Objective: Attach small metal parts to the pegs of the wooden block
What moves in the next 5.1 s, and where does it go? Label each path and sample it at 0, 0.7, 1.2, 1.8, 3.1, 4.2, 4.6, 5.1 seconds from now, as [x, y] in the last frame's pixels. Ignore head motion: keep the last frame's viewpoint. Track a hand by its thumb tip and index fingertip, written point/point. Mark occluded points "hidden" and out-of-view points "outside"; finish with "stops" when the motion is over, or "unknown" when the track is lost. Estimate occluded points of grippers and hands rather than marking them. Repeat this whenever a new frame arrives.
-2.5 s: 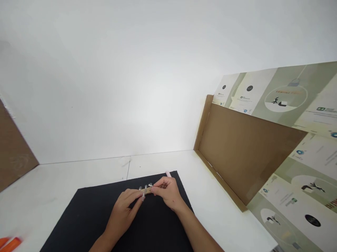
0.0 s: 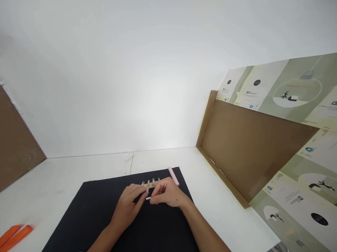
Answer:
small white-tipped stick tool: [148, 198] [149, 191] [149, 197] [148, 195] [153, 182] [148, 194] [151, 190] [155, 179]
right hand: [151, 203]/[153, 198] [150, 196]/[153, 192] [149, 201]/[153, 197] [149, 201]/[153, 196] [152, 186]/[156, 185] [149, 198]/[153, 195] [151, 194]/[156, 191] [155, 182]/[159, 182]

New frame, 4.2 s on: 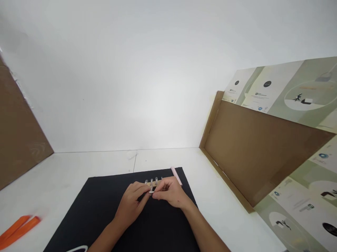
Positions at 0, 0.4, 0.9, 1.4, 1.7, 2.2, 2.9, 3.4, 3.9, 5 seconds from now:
small white-tipped stick tool: [152, 193] [154, 188] [158, 178] [151, 200] [153, 203] [154, 202] [155, 201] [157, 187] [157, 185] [158, 191]
small metal stand with clear tip: [151, 190] [151, 189] [148, 184] [140, 183] stops
small metal stand with clear tip: [146, 181] [146, 181] [146, 181] [146, 181] [146, 181] [146, 181] [146, 181] [151, 185] [153, 188] [155, 189]
left hand: [149, 192]/[152, 190] [149, 192]/[153, 189] [147, 188]/[149, 185] [139, 184]/[140, 185] [141, 186]/[140, 183] [141, 186]/[138, 188] [148, 198]/[149, 182] [149, 191]/[154, 188] [154, 194]/[158, 194] [152, 192]/[157, 194]
right hand: [152, 197]/[156, 194] [155, 192]/[159, 190] [158, 180]/[162, 181] [154, 204]/[155, 202] [157, 205]/[157, 204] [157, 204]/[156, 203] [158, 203]/[156, 202] [158, 190]/[159, 188] [158, 189]/[159, 188] [160, 194]/[160, 190]

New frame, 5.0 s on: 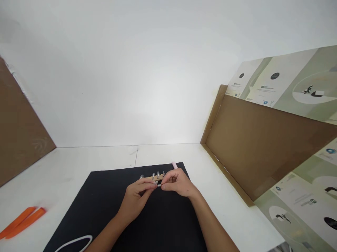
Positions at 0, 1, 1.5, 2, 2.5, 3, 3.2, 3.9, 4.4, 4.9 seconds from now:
small white-tipped stick tool: [160, 185] [157, 180] [156, 185] [158, 183] [157, 183] [157, 186] [156, 180] stops
right hand: [161, 188]/[162, 184] [158, 184]/[159, 181] [158, 188]/[158, 185] [160, 185]/[162, 183] [159, 186]/[161, 184] [158, 188]/[160, 185] [158, 183]/[158, 181] [159, 182]/[161, 181] stops

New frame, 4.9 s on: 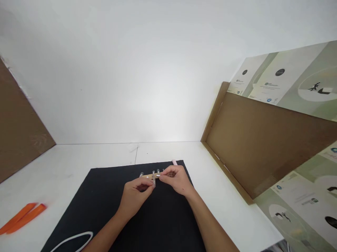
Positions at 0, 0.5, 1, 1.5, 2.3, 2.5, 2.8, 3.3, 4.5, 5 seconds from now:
small white-tipped stick tool: [158, 176] [158, 175] [158, 175] [158, 175] [156, 184] [159, 174] [155, 183] [156, 181] [160, 177] [159, 176]
right hand: [159, 177]/[161, 177] [159, 178]/[160, 176] [159, 178]/[161, 176] [159, 179]/[161, 177] [158, 187]/[159, 183] [159, 176]/[162, 176] [157, 185]/[158, 182] [158, 183]/[159, 181] [160, 178]/[163, 177] [159, 177]/[162, 177]

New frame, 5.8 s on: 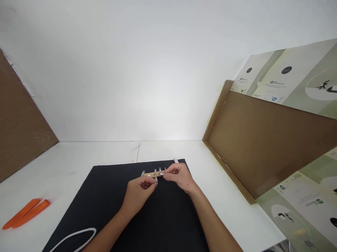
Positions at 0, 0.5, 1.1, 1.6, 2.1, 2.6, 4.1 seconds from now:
small white-tipped stick tool: [162, 174] [163, 173] [163, 174] [164, 173] [164, 174] [164, 172] [168, 170]
small metal stand with clear tip: [156, 180] [151, 177] [148, 177] [151, 179] [149, 173] [150, 171] [150, 169]
small metal stand with clear tip: [155, 170] [155, 170] [155, 170] [155, 170] [155, 170] [155, 170] [157, 181]
left hand: [156, 183]/[156, 184] [150, 179]/[148, 178] [147, 177]/[150, 174] [149, 177]/[147, 170] [146, 176]/[144, 170] [147, 175]/[145, 170] [157, 184]/[160, 178]
right hand: [163, 176]/[165, 175] [164, 175]/[166, 174] [164, 175]/[166, 175] [165, 176]/[167, 175] [165, 176]/[167, 174] [165, 175]/[167, 174] [169, 171]/[171, 171]

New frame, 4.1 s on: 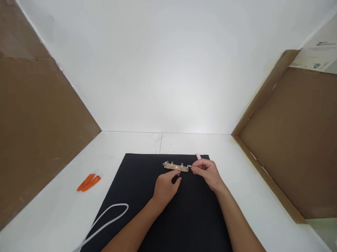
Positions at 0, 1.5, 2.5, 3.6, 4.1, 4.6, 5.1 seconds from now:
small white-tipped stick tool: [190, 167] [181, 170] [183, 170] [183, 168] [183, 170] [184, 171] [183, 174]
left hand: [179, 177]/[181, 172] [180, 170]/[182, 173] [181, 171]/[184, 170] stops
right hand: [191, 168]/[193, 168] [183, 173]/[186, 173] [184, 171]/[188, 173] [185, 170]/[187, 171] [184, 172]/[187, 173] [185, 173]/[187, 174] [185, 176]/[187, 176]

